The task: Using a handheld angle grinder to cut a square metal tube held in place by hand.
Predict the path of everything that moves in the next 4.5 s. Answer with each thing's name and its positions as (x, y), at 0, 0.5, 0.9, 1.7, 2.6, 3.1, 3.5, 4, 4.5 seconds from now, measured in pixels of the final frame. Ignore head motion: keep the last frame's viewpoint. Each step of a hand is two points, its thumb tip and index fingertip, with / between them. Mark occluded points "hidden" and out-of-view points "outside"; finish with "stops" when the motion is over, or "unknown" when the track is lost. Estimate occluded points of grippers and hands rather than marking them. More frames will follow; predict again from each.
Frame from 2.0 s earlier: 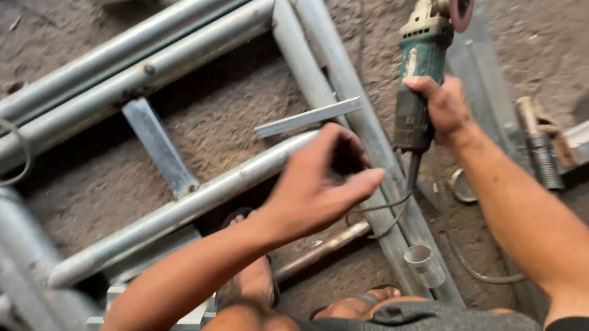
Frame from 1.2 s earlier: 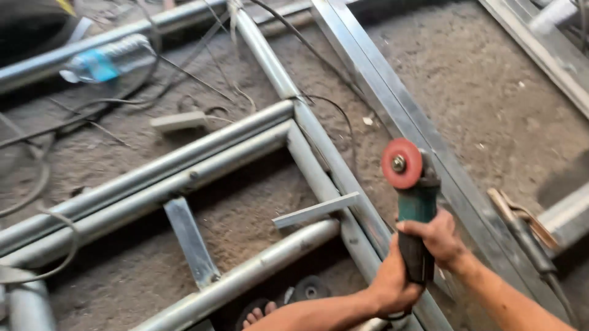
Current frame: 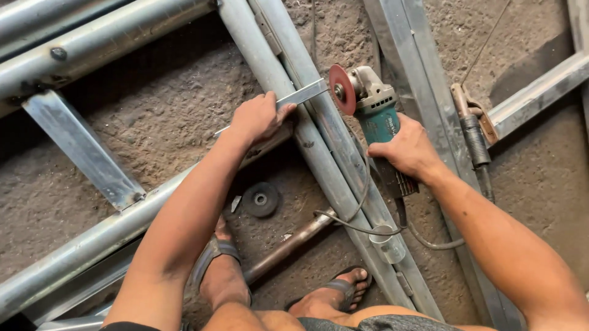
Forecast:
teal angle grinder with red disc: (379, 124) (372, 111) (379, 111) (372, 110) stops
left hand: (290, 105)/(270, 109) (294, 111)/(272, 105) (292, 113)/(286, 107) (300, 104)/(273, 110) stops
right hand: (364, 152)/(385, 136) (361, 142)/(380, 127) (365, 141)/(381, 127) (363, 142)/(376, 128) (362, 141)/(376, 127) (358, 140)/(372, 126) (361, 136)/(376, 125) (360, 137)/(375, 123) (362, 143)/(376, 130)

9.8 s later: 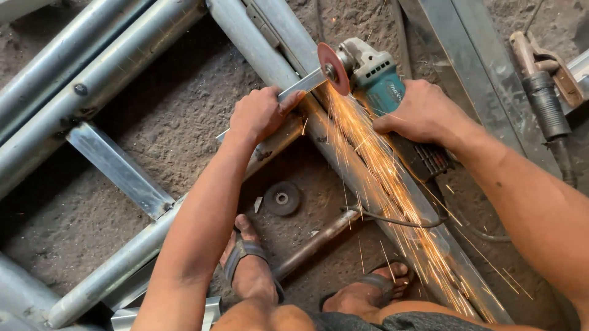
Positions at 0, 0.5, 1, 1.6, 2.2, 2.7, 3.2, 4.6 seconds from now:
teal angle grinder with red disc: (384, 93) (379, 85) (382, 92) (378, 85) (398, 96) (390, 99) (386, 97) (385, 92)
left hand: (302, 93)/(284, 105) (302, 92)/(284, 105) (299, 90)/(281, 105) (298, 90)/(279, 106) (296, 100)/(274, 95) stops
right hand: (375, 132)/(395, 116) (370, 126)/(388, 109) (372, 133)/(392, 115) (371, 124)/(385, 107) (386, 132)/(408, 111) (377, 138)/(400, 115) (374, 136)/(395, 114) (372, 130)/(391, 114)

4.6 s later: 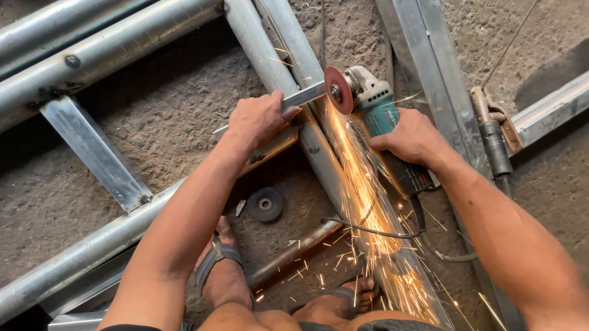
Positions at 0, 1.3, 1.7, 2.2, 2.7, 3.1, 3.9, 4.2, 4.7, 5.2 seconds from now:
teal angle grinder with red disc: (380, 118) (378, 116) (379, 116) (380, 115) (378, 111) (378, 113) (377, 103) (378, 110) (382, 115) (391, 117)
right hand: (366, 149)/(382, 138) (365, 148)/(385, 134) (367, 148)/(384, 135) (368, 147)/(387, 138) (365, 145)/(382, 135) (365, 146)/(383, 134) (365, 136)/(380, 125) (368, 147)/(382, 135) (371, 145)/(389, 132) (379, 146)/(399, 133)

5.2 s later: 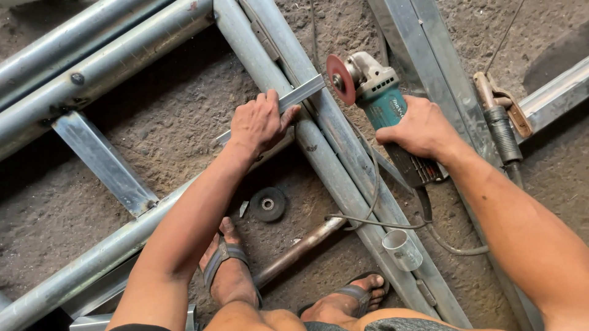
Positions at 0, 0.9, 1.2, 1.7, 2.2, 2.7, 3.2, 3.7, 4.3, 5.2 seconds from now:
teal angle grinder with red disc: (385, 109) (380, 111) (379, 109) (377, 105) (375, 99) (378, 106) (377, 104) (376, 102) (370, 93) (394, 108)
right hand: (374, 139)/(394, 124) (368, 142)/(386, 128) (368, 141)/(387, 127) (366, 139)/(385, 126) (361, 133)/(381, 120) (367, 138)/(386, 127) (366, 137)/(385, 127) (364, 137)/(383, 127) (358, 127)/(379, 115) (380, 139)/(403, 128)

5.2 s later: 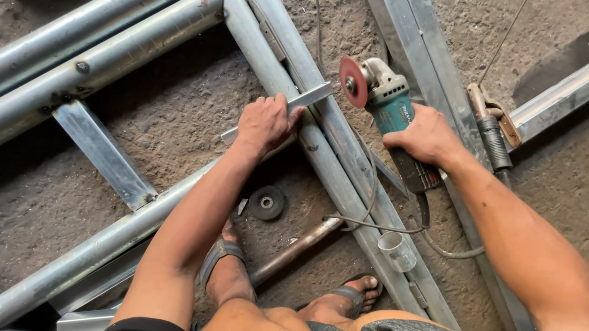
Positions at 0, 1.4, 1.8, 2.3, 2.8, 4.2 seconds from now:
teal angle grinder with red disc: (393, 113) (381, 114) (380, 111) (379, 108) (378, 110) (386, 134)
short square metal tube: (277, 113) (275, 115) (275, 115) (275, 115) (275, 116) (262, 121)
left hand: (300, 111)/(277, 112) (302, 110)/(278, 116) (301, 110)/(278, 115) (300, 111)/(279, 115) (298, 106)/(279, 114) (275, 127)/(271, 108)
right hand: (380, 142)/(401, 132) (371, 146)/(385, 137) (370, 146)/(387, 135) (369, 141)/(387, 133) (366, 145)/(383, 130) (374, 163)/(394, 144)

